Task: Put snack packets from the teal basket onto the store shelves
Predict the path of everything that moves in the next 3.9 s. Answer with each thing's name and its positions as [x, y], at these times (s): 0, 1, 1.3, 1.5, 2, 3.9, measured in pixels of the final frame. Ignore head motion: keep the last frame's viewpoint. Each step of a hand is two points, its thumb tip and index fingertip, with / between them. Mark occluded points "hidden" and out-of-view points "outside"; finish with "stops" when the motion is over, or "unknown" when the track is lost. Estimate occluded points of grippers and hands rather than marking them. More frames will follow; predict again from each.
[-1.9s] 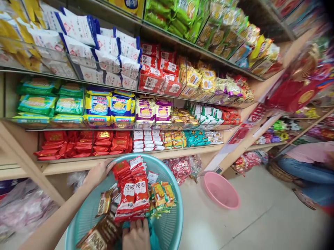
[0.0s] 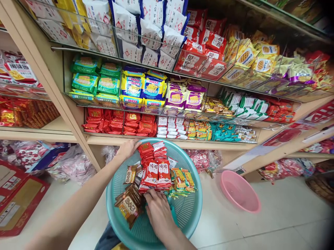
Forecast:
right hand: [150, 204]/[143, 196] [151, 202]/[143, 196] [147, 203]/[140, 193] [147, 204]/[142, 198] [144, 214]/[137, 203] [203, 157]/[200, 152]

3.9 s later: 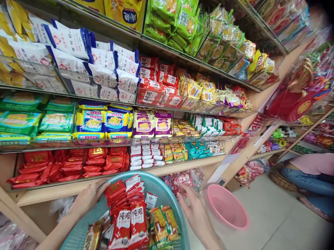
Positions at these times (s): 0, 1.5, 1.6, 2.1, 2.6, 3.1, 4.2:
teal plastic basket: hidden [126, 233] [126, 234] [127, 236] [127, 236] [122, 243] [121, 246]
small white and red snack packet: hidden hidden hidden hidden [156, 155] [156, 172] [149, 194]
right hand: [181, 193]/[178, 185] [155, 150]/[152, 147] [155, 149]/[153, 147] [157, 149]/[152, 147] [157, 152]/[153, 151] [159, 170]/[162, 168] [150, 197]/[148, 192]

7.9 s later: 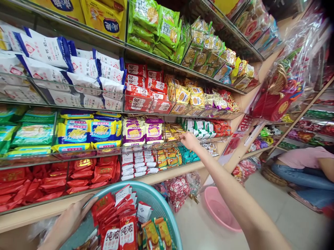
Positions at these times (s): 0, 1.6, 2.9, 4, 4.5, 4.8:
teal plastic basket: [119, 233] [120, 232] [119, 237] outside outside outside
gold and brown snack packet: [177, 133] [177, 133] [173, 134] outside outside outside
left hand: [91, 203]/[95, 195] [90, 202]/[94, 195] [92, 202]/[95, 195] [96, 203]/[96, 199] [96, 204]/[95, 200] [96, 204]/[96, 203]
right hand: [183, 139]/[180, 140] [183, 137]/[179, 135] [181, 130]/[179, 130] [103, 223]/[99, 228] outside [79, 245]/[75, 243]

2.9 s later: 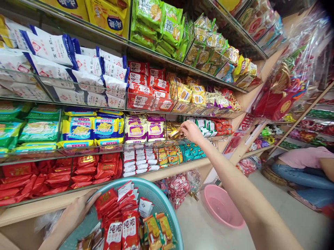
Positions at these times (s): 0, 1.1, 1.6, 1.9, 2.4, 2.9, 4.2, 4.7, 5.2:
teal plastic basket: [121, 231] outside outside outside outside hidden outside outside outside
gold and brown snack packet: [175, 132] [90, 241] outside outside outside outside outside outside outside
left hand: [95, 197]/[98, 190] [100, 197]/[100, 194] [99, 198]/[98, 195] [99, 198]/[99, 198] [99, 198]/[100, 194] unknown
right hand: [183, 128]/[180, 128] [108, 215]/[104, 220] [87, 244]/[82, 248] [84, 235]/[81, 234] outside [80, 247]/outside [125, 249]/[113, 247] unknown

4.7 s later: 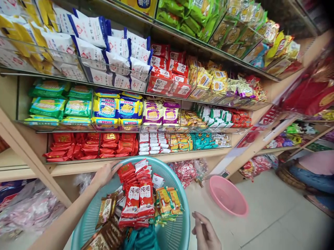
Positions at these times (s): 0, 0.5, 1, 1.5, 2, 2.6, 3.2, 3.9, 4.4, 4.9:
teal plastic basket: [133, 214] [139, 220] [138, 220] [137, 220] [133, 218] [132, 212] stops

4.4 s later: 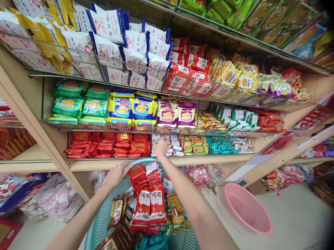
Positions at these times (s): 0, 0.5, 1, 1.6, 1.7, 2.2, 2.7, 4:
small white and red snack packet: hidden hidden hidden hidden hidden [159, 137] [174, 152] [168, 183]
right hand: [154, 140]/[161, 136] [155, 139]/[162, 137] [156, 138]/[160, 137] [155, 137]/[160, 137] [155, 137]/[159, 138] [154, 137]/[157, 139] [172, 151]/[174, 151] [170, 181]/[170, 179]

